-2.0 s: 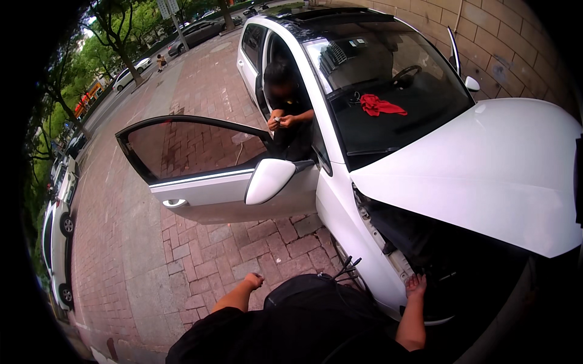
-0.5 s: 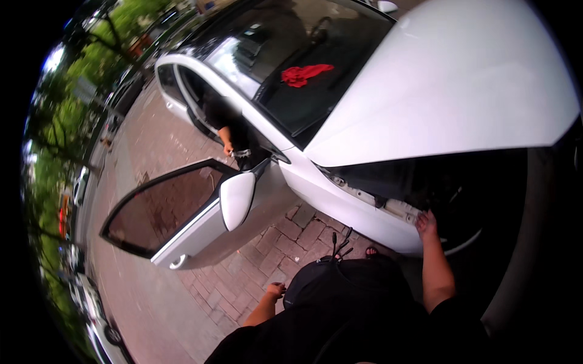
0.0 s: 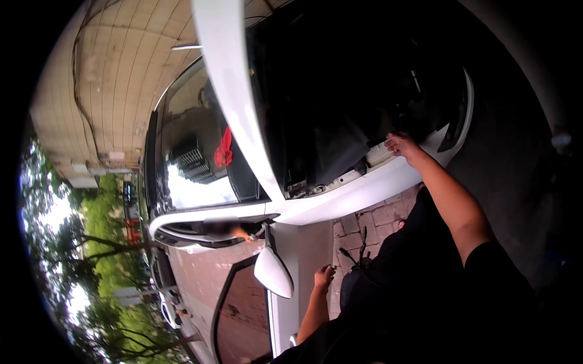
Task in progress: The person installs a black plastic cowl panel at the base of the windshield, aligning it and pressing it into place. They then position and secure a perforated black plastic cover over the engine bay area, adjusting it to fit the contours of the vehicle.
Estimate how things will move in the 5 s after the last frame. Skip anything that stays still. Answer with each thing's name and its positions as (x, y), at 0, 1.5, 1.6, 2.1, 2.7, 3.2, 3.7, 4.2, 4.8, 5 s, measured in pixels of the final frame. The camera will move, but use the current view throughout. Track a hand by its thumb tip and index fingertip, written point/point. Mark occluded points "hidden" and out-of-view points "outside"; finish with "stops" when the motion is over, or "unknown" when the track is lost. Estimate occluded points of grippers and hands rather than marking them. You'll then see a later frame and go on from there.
black perforated plastic cowl panel: (332, 141) (318, 125) (319, 126) (316, 127) (318, 122) (313, 127) (312, 126) (301, 131) stops
left hand: (332, 265)/(332, 264) (295, 193)/(300, 188) (296, 193)/(301, 188) (302, 192)/(306, 189) (310, 188)/(315, 185) (301, 190)/(306, 185) (297, 195)/(299, 191) (302, 204)/(286, 202) (303, 207)/(288, 206) (303, 207)/(290, 209)
right hand: (389, 135)/(388, 139) (348, 154)/(347, 158) (349, 150)/(349, 154) (351, 148)/(353, 150) (343, 140)/(344, 139) (345, 152)/(346, 148) (340, 156)/(341, 154) (328, 157)/(328, 154) (331, 154)/(330, 151) (333, 156)/(332, 153)

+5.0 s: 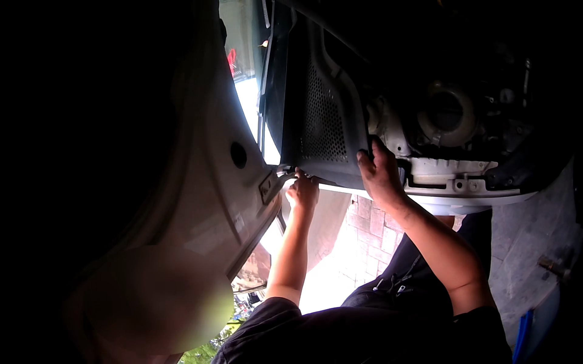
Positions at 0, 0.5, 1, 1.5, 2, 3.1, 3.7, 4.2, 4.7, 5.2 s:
black perforated plastic cowl panel: (323, 96) (329, 97) (328, 96) (325, 89) (326, 92) (333, 84) (323, 98) (331, 81) (315, 45) (316, 44)
left hand: (315, 176)/(299, 172) (314, 166)/(308, 159) (301, 114)/(291, 111) (297, 115)/(291, 115) (296, 116)/(288, 117) (299, 115)/(291, 113) (300, 84)/(291, 93) (310, 68)/(294, 76) (315, 72)/(298, 77) (315, 77)/(296, 79)
right hand: (360, 155)/(360, 146) (372, 151)/(376, 142) (373, 154)/(375, 147) (366, 158)/(369, 149) (369, 156)/(370, 146) (395, 159)/(399, 140) (519, 109)/(516, 103) outside outside outside

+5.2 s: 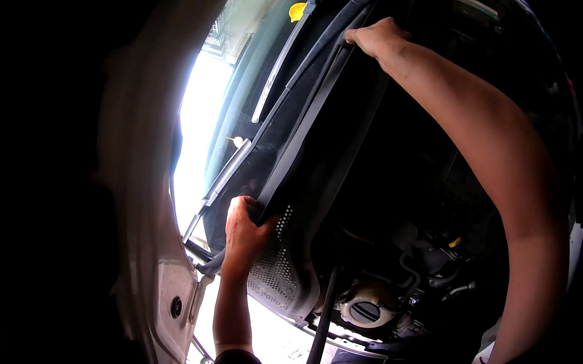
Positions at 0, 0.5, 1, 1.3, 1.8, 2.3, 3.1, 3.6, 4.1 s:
left hand: (273, 218)/(252, 204) (279, 208)/(263, 192) (278, 206)/(265, 199) (267, 198)/(263, 199) (286, 166)/(277, 176) (283, 170)/(267, 176) (285, 173)/(272, 180) (286, 172)/(276, 178) (286, 171)/(275, 176)
right hand: (348, 37)/(380, 30) (345, 40)/(386, 28) (350, 38)/(363, 14) (352, 62)/(347, 50) (355, 68)/(351, 55) (304, 110)/(313, 97) (308, 104)/(312, 105) (356, 40)/(357, 30) (356, 43)/(360, 30)

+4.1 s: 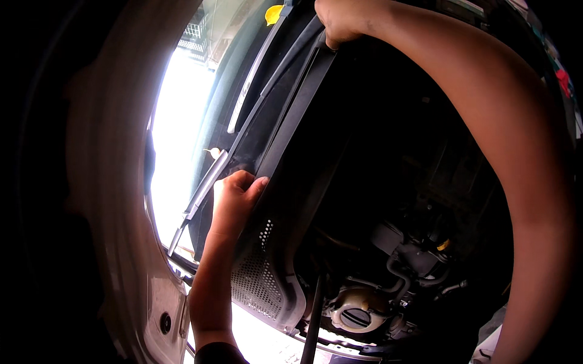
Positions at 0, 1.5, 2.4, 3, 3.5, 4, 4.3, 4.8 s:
black perforated plastic cowl panel: (282, 206) (297, 210) (321, 201) (320, 200) (321, 199) (320, 201) (322, 202) (310, 208)
left hand: (266, 181)/(255, 186) (301, 49)/(311, 60) (286, 30)/(307, 47) (288, 31)/(305, 50) (283, 32)/(309, 48) (282, 33)/(305, 47) (283, 32)/(306, 45) (300, 34)/(313, 53)
right hand: (335, 45)/(339, 32) (343, 64)/(369, 43) (436, 126)/(441, 107) (436, 124)/(439, 103) (435, 124)/(439, 99) stops

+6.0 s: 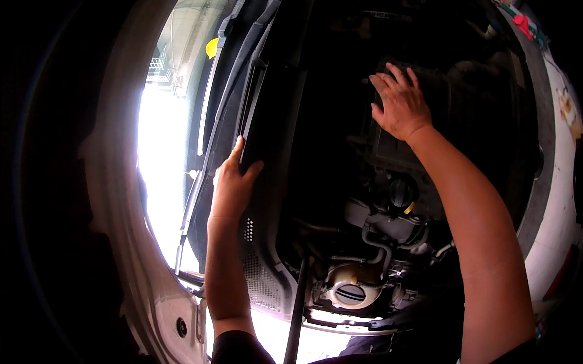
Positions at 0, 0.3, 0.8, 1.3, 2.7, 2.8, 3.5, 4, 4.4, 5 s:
left hand: (259, 164)/(240, 137) (254, 163)/(239, 139) (254, 161)/(237, 138) (256, 160)/(236, 137) (257, 154)/(235, 140) (257, 154)/(235, 144) (261, 155)/(237, 160) (263, 154)/(240, 158) (260, 153)/(243, 159) (249, 144)/(241, 158)
right hand: (375, 102)/(375, 77) (375, 102)/(375, 77) (377, 102)/(375, 76) (378, 103)/(376, 77) (378, 102)/(377, 76) (378, 102)/(377, 76) (270, 123)/(259, 108) (237, 136)/(243, 119) (233, 137)/(242, 121) (235, 119)/(238, 120)

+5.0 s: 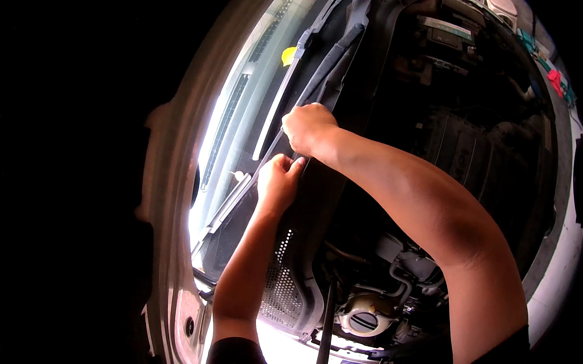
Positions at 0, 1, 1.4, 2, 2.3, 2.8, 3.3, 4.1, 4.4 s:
black perforated plastic cowl panel: (306, 217) (303, 217) (300, 219) (286, 239) (279, 226) (278, 220) (282, 235) (268, 220) (274, 221)
left hand: (305, 160)/(291, 171) (302, 170)/(288, 162) (263, 259)/(246, 244) (244, 284)/(223, 284) (247, 286)/(233, 285) (247, 279)/(234, 278) (254, 283)/(245, 287) (233, 272)/(228, 280) (239, 273)/(231, 280)
right hand: (297, 132)/(299, 133) (334, 126)/(325, 90) (332, 130)/(330, 95) (333, 141)/(347, 102) (365, 172)/(361, 132) (418, 214)/(413, 192) (418, 210)/(411, 189) unknown

